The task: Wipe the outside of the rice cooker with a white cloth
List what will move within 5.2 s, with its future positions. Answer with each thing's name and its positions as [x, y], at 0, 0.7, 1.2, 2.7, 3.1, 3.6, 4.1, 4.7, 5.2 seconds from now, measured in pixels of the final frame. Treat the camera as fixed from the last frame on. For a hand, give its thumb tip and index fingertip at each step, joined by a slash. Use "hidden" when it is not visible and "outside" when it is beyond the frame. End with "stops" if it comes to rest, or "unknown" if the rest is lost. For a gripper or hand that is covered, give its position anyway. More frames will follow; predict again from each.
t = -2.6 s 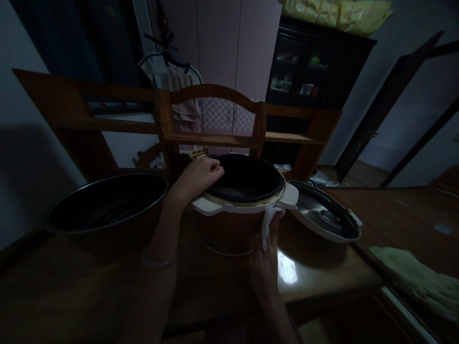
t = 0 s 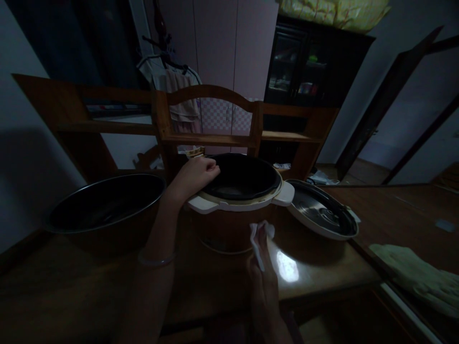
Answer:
white cloth: [260, 237] [260, 226] [233, 232] hidden [264, 237] [282, 238] [282, 238] [283, 232] [239, 233]
brown rice cooker with white rim: [237, 204] [238, 203] [238, 201] [226, 190] [229, 198] [228, 203] [224, 206] [227, 211] [223, 205]
right hand: [253, 277]/[257, 248] [251, 259]/[256, 228] [230, 261]/[219, 232] unknown

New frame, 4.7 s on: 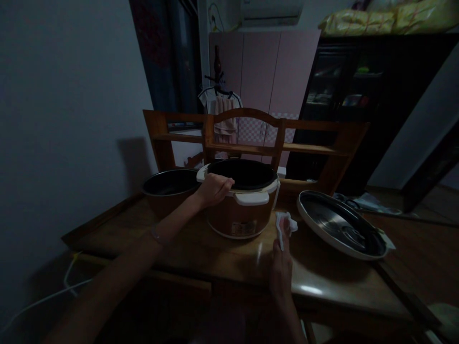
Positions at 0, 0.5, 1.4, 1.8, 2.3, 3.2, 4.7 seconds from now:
white cloth: [285, 226] [249, 220] [248, 224] [245, 225] hidden hidden [260, 223]
brown rice cooker with white rim: [240, 199] [236, 190] stops
left hand: [232, 180]/[230, 192] [231, 144]/[225, 164] [196, 140]/[200, 139] [200, 139]/[220, 128] [214, 142]/[243, 133] [219, 172]/[237, 175] [181, 182]/[202, 161]
right hand: [277, 241]/[282, 222] [245, 238]/[247, 216] [240, 241]/[244, 219] [232, 240]/[237, 223] unknown

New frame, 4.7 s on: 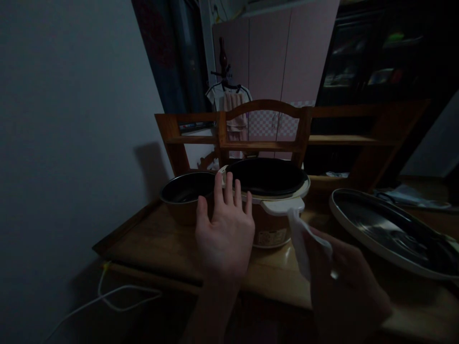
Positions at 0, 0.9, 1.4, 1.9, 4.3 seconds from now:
white cloth: [304, 243] [264, 238] [268, 247] [279, 257] [266, 273]
left hand: [204, 195]/[226, 168] [221, 197]/[241, 178] [224, 200]/[251, 181] [222, 202]/[246, 182] [217, 232]/[208, 196]
right hand: [311, 237]/[314, 231] [264, 289]/[241, 256] [276, 329]/[253, 279] [292, 310]/[274, 281] [279, 245]/[259, 244]

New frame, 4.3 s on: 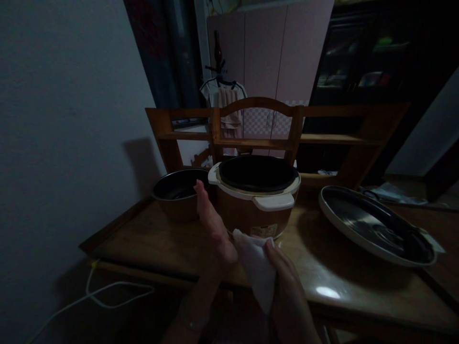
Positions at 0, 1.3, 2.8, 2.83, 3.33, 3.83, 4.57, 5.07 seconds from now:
white cloth: [257, 265] [237, 253] [253, 269] [254, 269] [260, 247] [245, 267] [241, 276] [241, 263]
left hand: [208, 226]/[200, 192] [230, 226]/[232, 230] [188, 222]/[209, 192] [189, 221]/[210, 191] [194, 214]/[212, 189] [177, 214]/[198, 184] [181, 228]/[203, 187] [191, 221]/[210, 188]
right hand: [269, 238]/[250, 238] [251, 273]/[251, 259] [251, 299]/[250, 271] [254, 296]/[252, 269] [264, 270]/[262, 251] [250, 283]/[244, 267] [250, 290]/[243, 273] [249, 285]/[238, 260]

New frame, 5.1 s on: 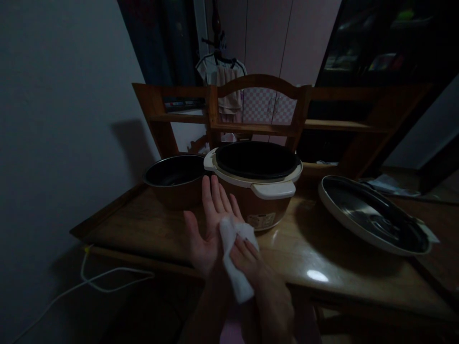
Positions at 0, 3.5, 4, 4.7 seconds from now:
white cloth: [237, 253] hidden hidden [265, 254]
left hand: [183, 209]/[205, 174] [183, 209]/[204, 181] [220, 210]/[255, 195] [222, 202]/[247, 180]

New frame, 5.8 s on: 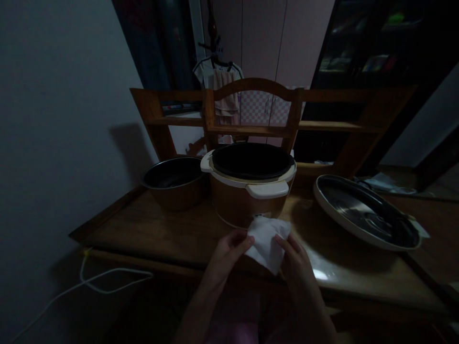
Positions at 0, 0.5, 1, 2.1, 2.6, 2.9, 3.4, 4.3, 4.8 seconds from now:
white cloth: [268, 242] [260, 232] hidden [224, 200] [231, 206] [228, 193] [248, 220] [249, 215] [246, 212]
left hand: [256, 236]/[254, 237] [267, 255]/[271, 259] [185, 177]/[187, 206] [199, 180]/[205, 196] [204, 178]/[210, 196] [207, 179]/[209, 188] [205, 181]/[209, 184] [207, 181]/[211, 188] [207, 180]/[212, 186]
right hand: [277, 233]/[272, 226] [272, 251]/[260, 239] unknown

